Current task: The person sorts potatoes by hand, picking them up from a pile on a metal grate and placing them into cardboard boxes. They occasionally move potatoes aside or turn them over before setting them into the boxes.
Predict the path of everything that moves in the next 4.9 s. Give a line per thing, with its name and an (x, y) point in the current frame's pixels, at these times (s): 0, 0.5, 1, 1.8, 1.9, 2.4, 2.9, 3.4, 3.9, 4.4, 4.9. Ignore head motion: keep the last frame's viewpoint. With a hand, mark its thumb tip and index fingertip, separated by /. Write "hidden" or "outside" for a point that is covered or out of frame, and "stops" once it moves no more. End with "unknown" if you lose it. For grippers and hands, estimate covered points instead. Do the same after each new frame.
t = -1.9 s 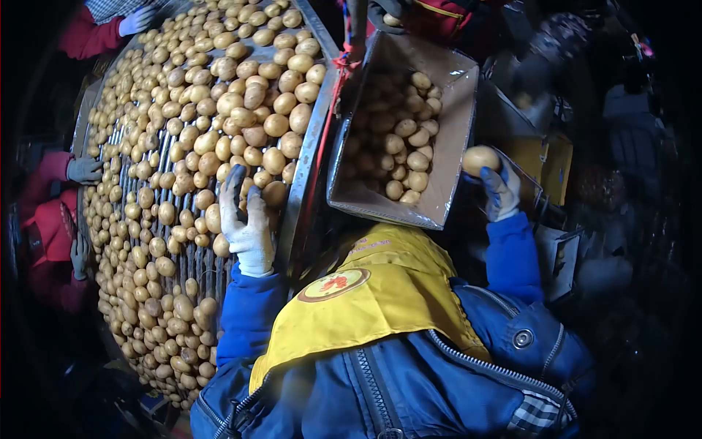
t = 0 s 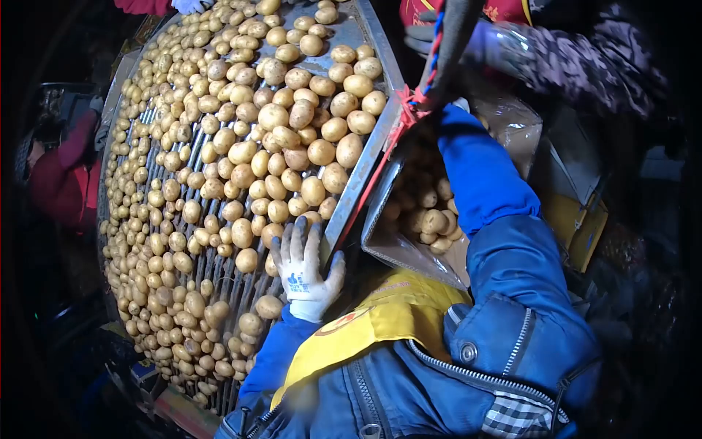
round brownish potato: hidden hidden hidden hidden hidden hidden hidden hidden hidden (189, 292) (171, 274)
left hand: (335, 257)/(317, 225) (336, 259)/(315, 227) (330, 259)/(314, 232) (331, 256)/(318, 229) (329, 256)/(317, 230) (299, 299)/(278, 284) (210, 371)/(208, 371) (217, 278)/(192, 276) (185, 324)/(175, 317) (151, 338)/(148, 338) (153, 280)/(159, 272)
right hand: (424, 82)/(433, 73) (448, 152)/(449, 155) (440, 184)/(451, 160) (450, 146)/(457, 131) (435, 173)/(440, 161) (373, 239)/(363, 229) (271, 353)/(255, 359) (257, 266)/(238, 266) (185, 283)/(161, 282) (194, 300)/(181, 286) (165, 273)/(165, 261)

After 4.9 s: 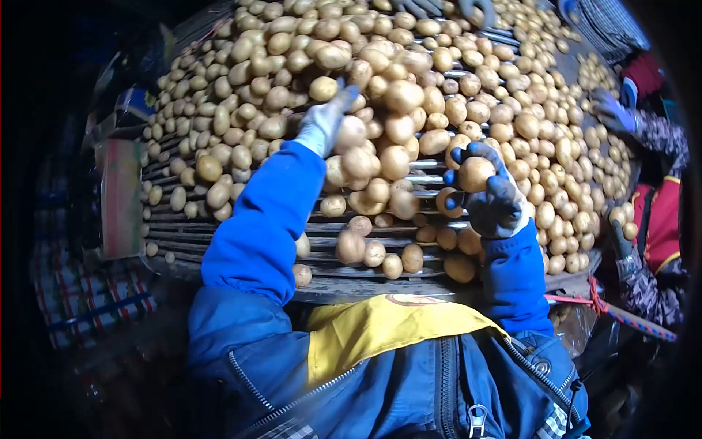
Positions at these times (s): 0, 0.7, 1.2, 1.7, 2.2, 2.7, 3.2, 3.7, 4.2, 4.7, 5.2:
round brownish potato: (475, 173) hidden hidden (516, 210) (492, 419) outside hidden hidden hidden hidden hidden
oval brownish potato: hidden (482, 151) (452, 166) (509, 162) (517, 416) outside hidden hidden hidden hidden hidden
large oblong potato: hidden hidden hidden hidden hidden hidden (421, 160) (421, 160) (421, 160) (442, 147) (504, 109)
left hand: (356, 91)/(349, 88) (463, 143)/(461, 109) (370, 128)/(369, 110) (378, 186)/(378, 156) (460, 292)/(481, 278) (460, 285)/(475, 268) (411, 281)/(426, 263) (376, 235)/(378, 194) (497, 189)/(510, 149) (526, 161)/(532, 139) (505, 99)/(503, 97)
right hand: (498, 180)/(471, 148) (490, 132)/(490, 118) (466, 185)/(465, 158) (523, 177)/(498, 149) (512, 417)/(523, 404) outside (508, 361)/(529, 355) (387, 267)/(390, 247) (500, 222)/(511, 195) (534, 151)/(538, 120) (551, 93)/(549, 74)

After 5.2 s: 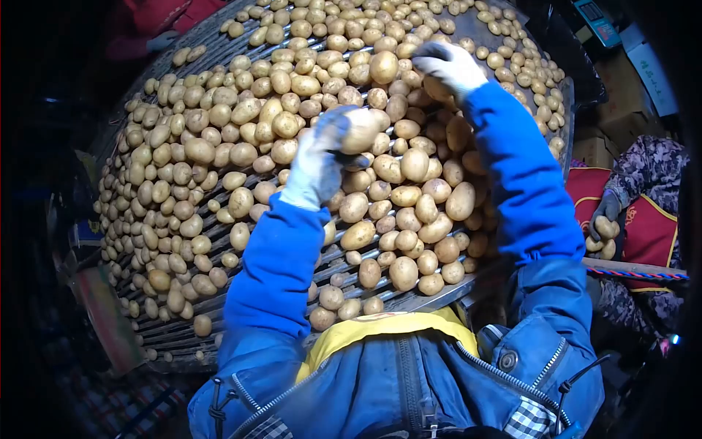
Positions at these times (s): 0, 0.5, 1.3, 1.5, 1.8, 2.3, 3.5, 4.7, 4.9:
large oblong potato: (359, 130) (327, 146) (532, 364) (527, 367) hidden hidden hidden hidden hidden
pair of yellow potatoes: (437, 86) (428, 104) (529, 382) (513, 377) hidden hidden hidden hidden hidden
small yellow potato: hidden hidden hidden hidden hidden hidden (371, 168) (507, 436) hidden
oval yellow potato: hidden hidden hidden hidden hidden hidden (309, 204) (489, 319) (511, 353)
left hand: (349, 122)/(358, 113) (337, 155)/(322, 128) (417, 267)/(422, 239) (402, 259)/(405, 231) (397, 284)/(399, 251) (425, 276)/(442, 247) (310, 222)/(313, 188) (499, 326)/(496, 303) (507, 364)/(519, 343)
right hand: (421, 71)/(414, 50) (430, 82)/(412, 69) (545, 388)/(542, 369) (533, 375)/(535, 368) (522, 336)/(529, 326) (440, 261)/(432, 219) (382, 193)/(376, 182) (505, 435)/(506, 427) (510, 414)/(509, 401)

